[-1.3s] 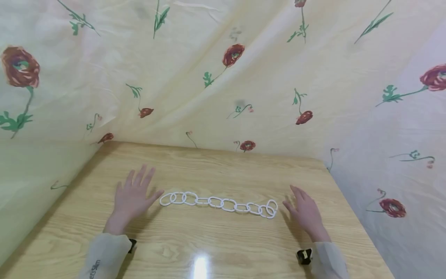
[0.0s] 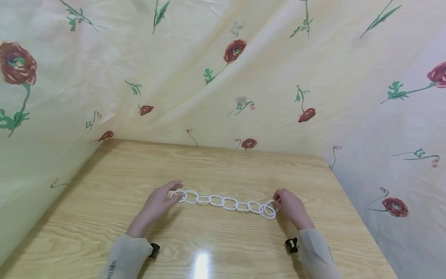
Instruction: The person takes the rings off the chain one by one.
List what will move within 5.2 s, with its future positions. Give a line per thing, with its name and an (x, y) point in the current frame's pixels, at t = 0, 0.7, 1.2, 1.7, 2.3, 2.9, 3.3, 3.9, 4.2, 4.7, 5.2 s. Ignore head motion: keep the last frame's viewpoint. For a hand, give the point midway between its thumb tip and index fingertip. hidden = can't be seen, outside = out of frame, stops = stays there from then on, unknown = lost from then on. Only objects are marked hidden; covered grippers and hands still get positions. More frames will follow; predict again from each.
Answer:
white plastic chain: (216, 201) (216, 202) (217, 202) (218, 205) (203, 200) (216, 215) (211, 215) (206, 212) stops
white plastic ring: (271, 207) (267, 196) (254, 190) (244, 188) (237, 187) (233, 191) (231, 192) stops
white plastic ring: (267, 212) (264, 205) (253, 200) (240, 196) (232, 193) (224, 202) (220, 200) (218, 197) (216, 196) stops
left hand: (189, 188) (208, 191) (220, 191) (235, 189) (249, 195) (240, 206) (232, 206) (224, 198) (222, 197) stops
right hand: (281, 203) (278, 193) (267, 187) (257, 184) (247, 184) (246, 186) (244, 188) (241, 192) (240, 194) stops

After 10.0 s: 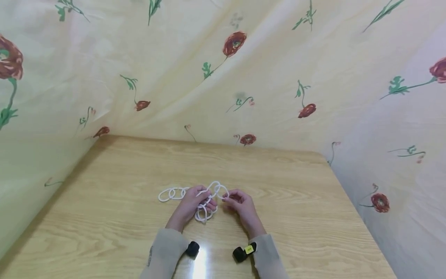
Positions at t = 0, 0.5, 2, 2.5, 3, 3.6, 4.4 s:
white plastic ring: (222, 192) (222, 193) (220, 194) (221, 193) (223, 192) (225, 191) (234, 186)
right hand: (232, 198) (232, 198) (232, 199) (233, 197) (234, 194) (236, 193) (244, 188)

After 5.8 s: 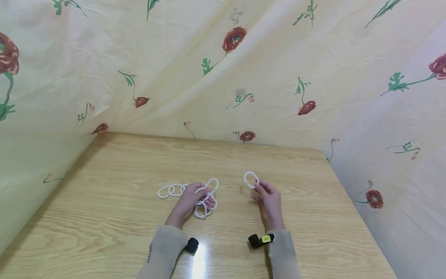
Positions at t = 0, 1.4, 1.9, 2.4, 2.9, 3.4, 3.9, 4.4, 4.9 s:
white plastic ring: (252, 180) (252, 186) (253, 188) stops
right hand: (262, 182) (264, 188) (265, 189) (268, 189) (269, 188) (267, 188) (250, 185) (234, 186) (226, 183)

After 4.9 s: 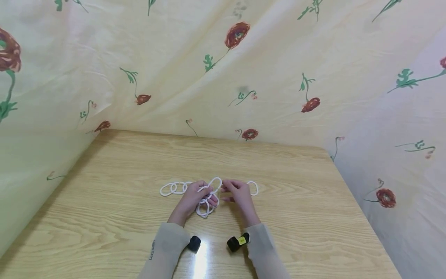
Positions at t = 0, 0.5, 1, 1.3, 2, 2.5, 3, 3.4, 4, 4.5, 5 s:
white plastic ring: (215, 185) (215, 185) (216, 184) (218, 183) (224, 178) (226, 177) (226, 176) (225, 175) (219, 176) stops
right hand: (229, 181) (226, 182) (228, 181) (230, 180) (236, 175) (239, 173) (240, 174) (239, 174) (233, 178) stops

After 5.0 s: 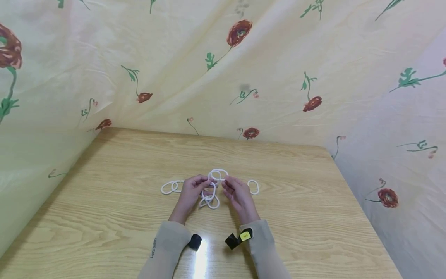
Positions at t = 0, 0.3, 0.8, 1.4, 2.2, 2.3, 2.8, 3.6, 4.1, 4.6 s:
white plastic ring: (220, 175) (220, 175) (221, 174) (222, 175) (221, 176) (221, 176) (223, 174) (236, 170) (253, 169) (263, 170)
right hand: (233, 177) (233, 177) (234, 177) (235, 177) (236, 177) (236, 177) (238, 175) (250, 173) (266, 173) (276, 173)

